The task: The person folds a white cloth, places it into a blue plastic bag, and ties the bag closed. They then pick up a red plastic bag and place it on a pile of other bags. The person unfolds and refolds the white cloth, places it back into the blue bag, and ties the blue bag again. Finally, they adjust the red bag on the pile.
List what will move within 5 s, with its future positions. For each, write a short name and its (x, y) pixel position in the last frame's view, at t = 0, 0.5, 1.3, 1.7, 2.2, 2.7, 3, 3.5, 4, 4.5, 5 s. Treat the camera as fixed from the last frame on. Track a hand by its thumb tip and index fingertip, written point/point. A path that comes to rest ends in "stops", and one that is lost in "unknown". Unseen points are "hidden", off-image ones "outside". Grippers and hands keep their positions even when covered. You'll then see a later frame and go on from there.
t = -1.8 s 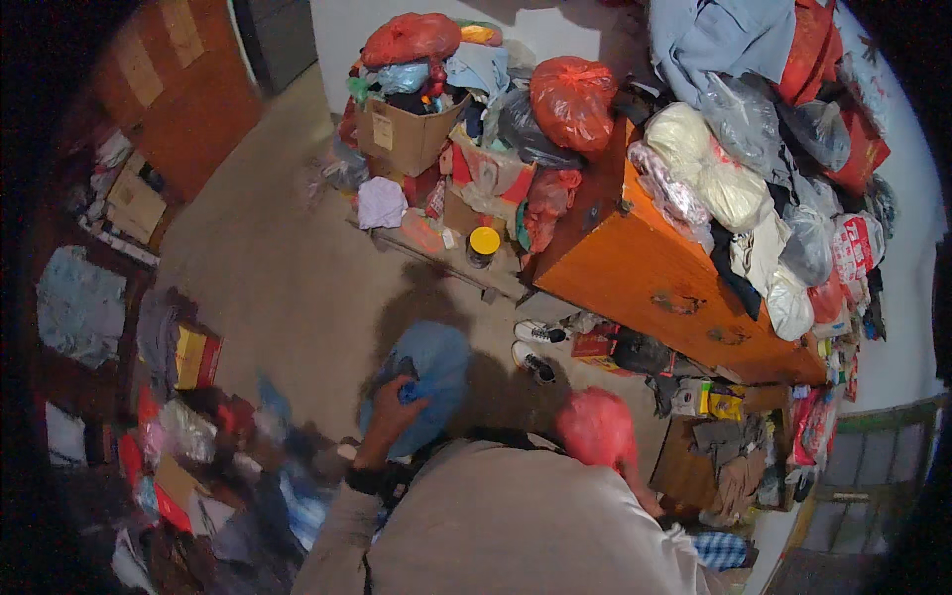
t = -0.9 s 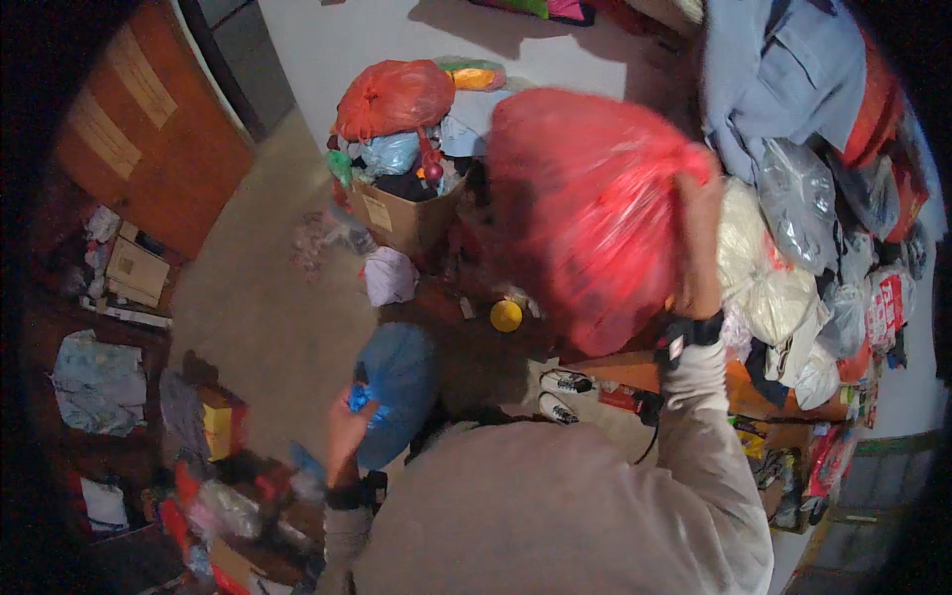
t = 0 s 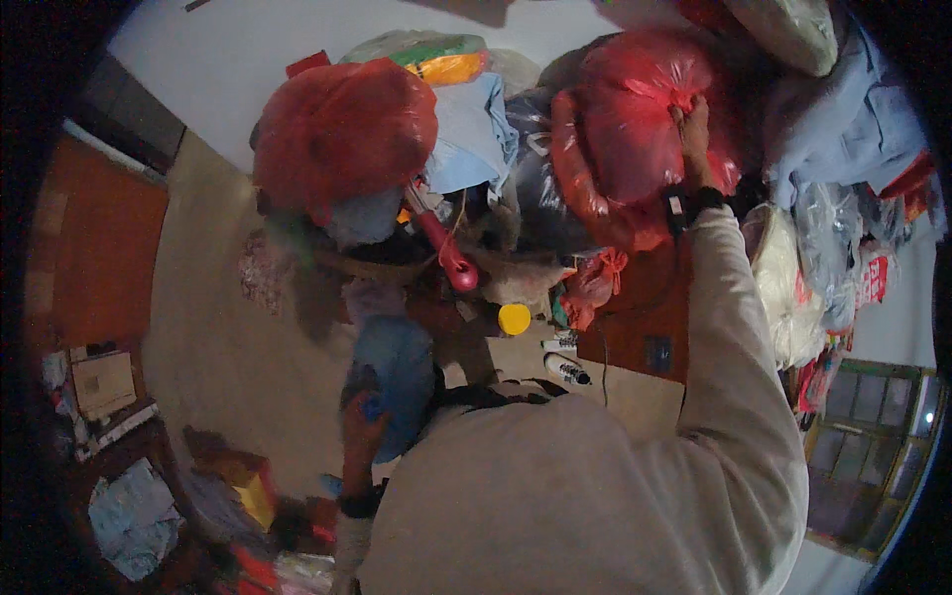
large knotted red plastic bag: (654, 116) (630, 136) (651, 148) stops
knotted blue plastic bag: (393, 381) (434, 377) (538, 348) (557, 353) (562, 367) (566, 376) (555, 370) (563, 293) (583, 343) (580, 339) (574, 355)
light blue garment: (470, 131) (470, 131) (470, 131) (470, 131) (470, 131) (443, 107) (507, 102) (449, 62) (415, 54) (412, 66) (413, 51)
left hand: (388, 409)/(374, 390) (422, 405)/(417, 381) (552, 373)/(563, 351) (555, 362)/(586, 345) (504, 176)/(525, 150) (493, 143)/(501, 133) (504, 76)/(516, 65) (444, 31)/(448, 16) (401, 26)/(389, 10) (370, 30)/(339, 34) (469, 178)/(495, 156)
right hand: (670, 103)/(690, 92) (683, 111)/(702, 92) (549, 365)/(544, 339) (567, 371)/(565, 347) (591, 407)/(592, 389) (585, 417)/(590, 402) (578, 407)/(585, 388) (610, 340)/(613, 315) (619, 368)/(623, 349) (610, 374)/(613, 357) (602, 388)/(605, 372)

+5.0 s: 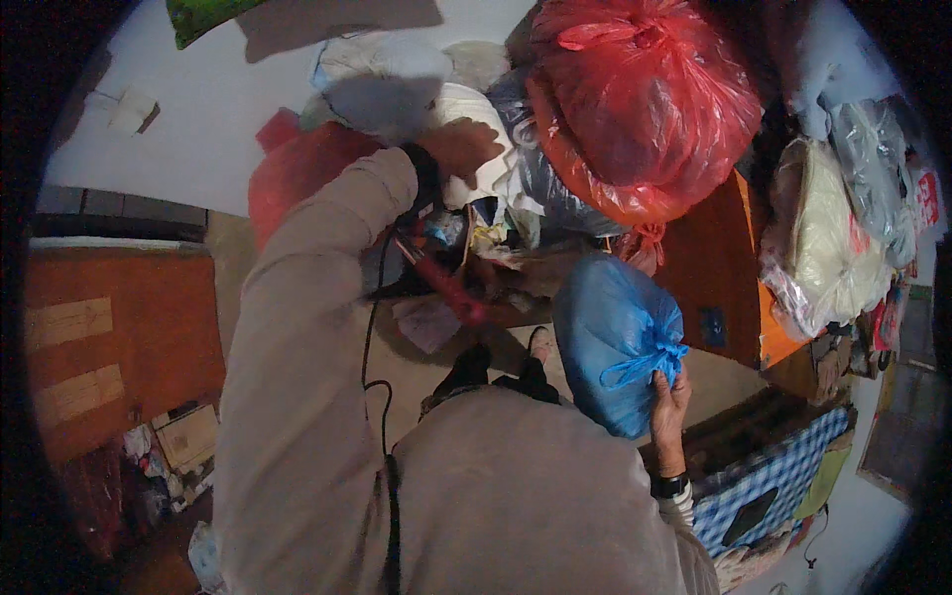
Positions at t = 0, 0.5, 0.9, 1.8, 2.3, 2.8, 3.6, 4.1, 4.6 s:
knotted blue plastic bag: (619, 345) (627, 358) (625, 356) (613, 345) (548, 191) (499, 164) (514, 197) stops
white cloth with straps: (476, 137) (458, 118) (479, 137) (440, 91) (270, 173) (303, 223) (661, 244) (653, 279) (630, 310)
left hand: (479, 181)/(497, 151) (476, 168)/(482, 155) (493, 136)/(494, 126) (402, 129)/(398, 88) (290, 281)/(285, 262) (311, 322)/(297, 296) (578, 224)/(621, 192) (609, 269)/(616, 177) (606, 244)/(601, 192)
right hand: (656, 372)/(658, 353) (657, 386)/(659, 366) (657, 383)/(661, 363) (658, 356)/(659, 328) (610, 159)/(611, 133) (497, 176)/(517, 156) (629, 268)/(639, 205) (683, 287)/(663, 261) (746, 277)/(693, 234)

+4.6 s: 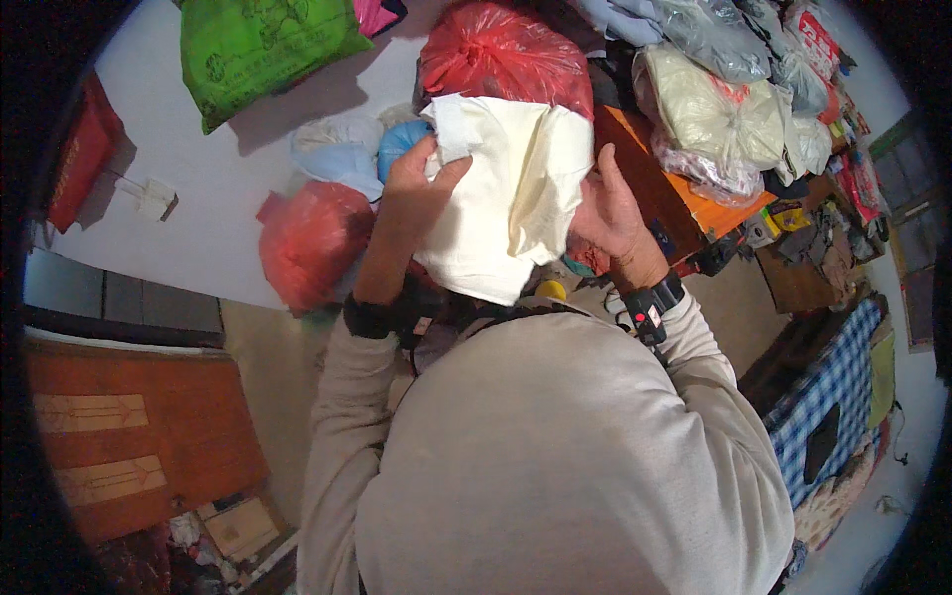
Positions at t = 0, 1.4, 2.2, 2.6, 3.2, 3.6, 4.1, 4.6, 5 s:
white cloth with straps: (506, 193) (575, 104) (593, 127) (590, 124) (562, 129) (530, 154) (539, 166) (562, 214) (546, 273)
left hand: (467, 159)/(460, 138) (360, 159)/(396, 145) (278, 219)/(296, 222) (200, 341)/(224, 314) (500, 188)/(503, 141) (519, 125)/(512, 110) (507, 122)/(504, 116) (440, 121)/(449, 124) (309, 136)/(339, 133)
right hand: (603, 147)/(549, 142) (648, 129)/(623, 115) (639, 126)/(614, 116) (638, 124)/(614, 107) (618, 106)/(581, 95) (602, 123)/(551, 113) (581, 195)/(572, 202) (700, 172)/(686, 171) (800, 237)/(791, 236)

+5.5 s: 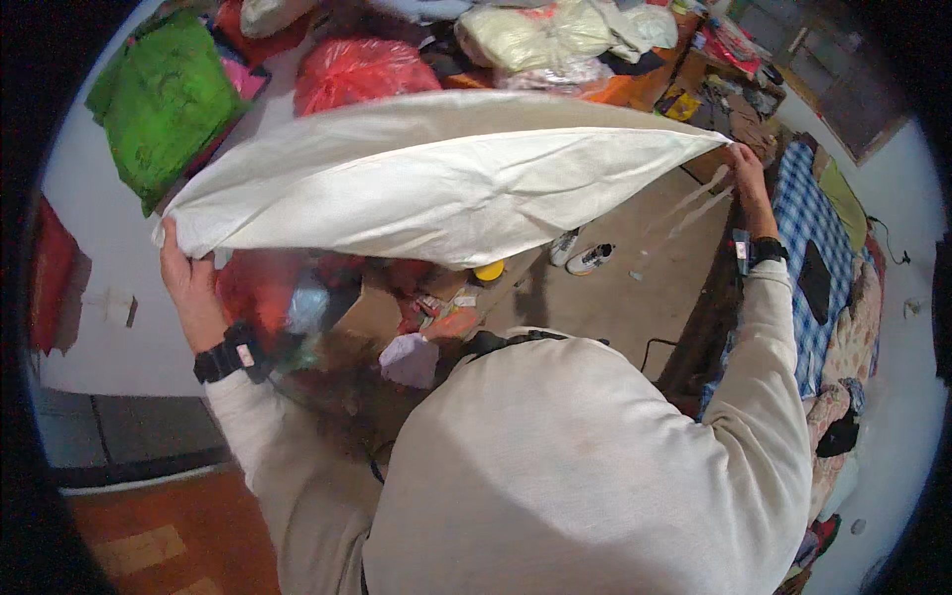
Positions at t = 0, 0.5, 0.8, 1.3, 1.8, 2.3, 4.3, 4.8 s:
white cloth with straps: (446, 178) (568, 220) (672, 268) (679, 257) (602, 213) (604, 211) hidden (707, 185)
left hand: (169, 215)/(183, 204) (287, 187)/(288, 167) (618, 189)/(628, 144) (618, 141)/(628, 131) (351, 93)/(355, 73) (308, 89)/(322, 77) (670, 232)/(676, 195) (661, 183)/(629, 132)
right hand: (728, 142)/(723, 145) (751, 133)/(732, 128) (707, 164)/(690, 172) (726, 229)/(714, 219) (752, 228)/(755, 222) (767, 208)/(773, 202) unknown

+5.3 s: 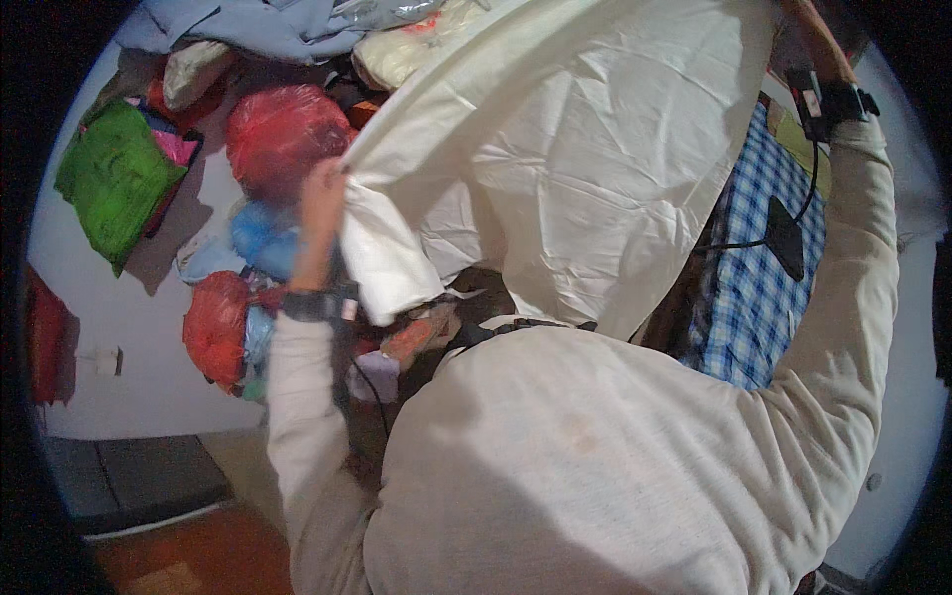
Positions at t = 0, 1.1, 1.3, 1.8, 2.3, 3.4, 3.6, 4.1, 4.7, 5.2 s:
white cloth with straps: (558, 164) (443, 152) (441, 147) (426, 155) (451, 148) (429, 172) (450, 137) (473, 185) (481, 232) (479, 233)
left hand: (339, 172)/(340, 161) (165, 213)/(167, 208) (158, 215)/(161, 214) (172, 203)/(182, 203) (135, 213)/(143, 212) (114, 203)/(117, 206) (118, 207)/(124, 207) (201, 170)/(212, 172) (461, 199)/(459, 195) (459, 221)/(461, 209)
right hand: outside (709, 5)/(706, 3) (708, 14)/(704, 13) (713, 19)/(713, 18) (716, 15)/(716, 19) (837, 100)/(820, 87) (802, 81)/(783, 78) (712, 124)/(699, 132) (476, 205)/(467, 224) (475, 214)/(459, 224)

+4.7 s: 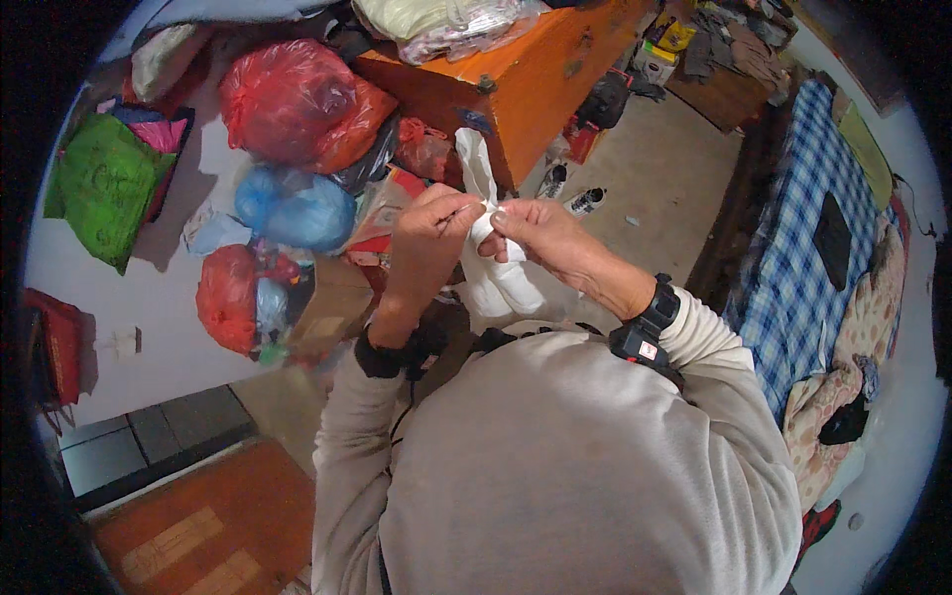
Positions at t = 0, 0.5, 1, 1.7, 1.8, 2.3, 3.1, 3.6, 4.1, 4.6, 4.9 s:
white cloth with straps: (494, 245) (493, 243) (475, 206) (455, 279) (457, 289) (389, 269) (380, 166) (374, 160) (432, 174) (428, 190) (444, 173)
left hand: (474, 210)/(474, 202) (473, 229)/(475, 215) (446, 230)/(451, 205) (382, 389)/(392, 382) (387, 406)/(392, 397) (226, 296)/(225, 298) (175, 196)/(167, 179) (157, 233)/(142, 215) (255, 165)/(253, 144) (389, 117)/(386, 99) (418, 115)/(415, 85)
right hand: (491, 217)/(481, 234) (490, 224)/(474, 230) (496, 251)/(469, 256) (490, 175)/(483, 171) (481, 186)/(469, 190) (525, 171)/(511, 161) outside (700, 22)/outside (590, 22)/(591, 32) (427, 108)/(399, 79) (419, 90)/(406, 77)

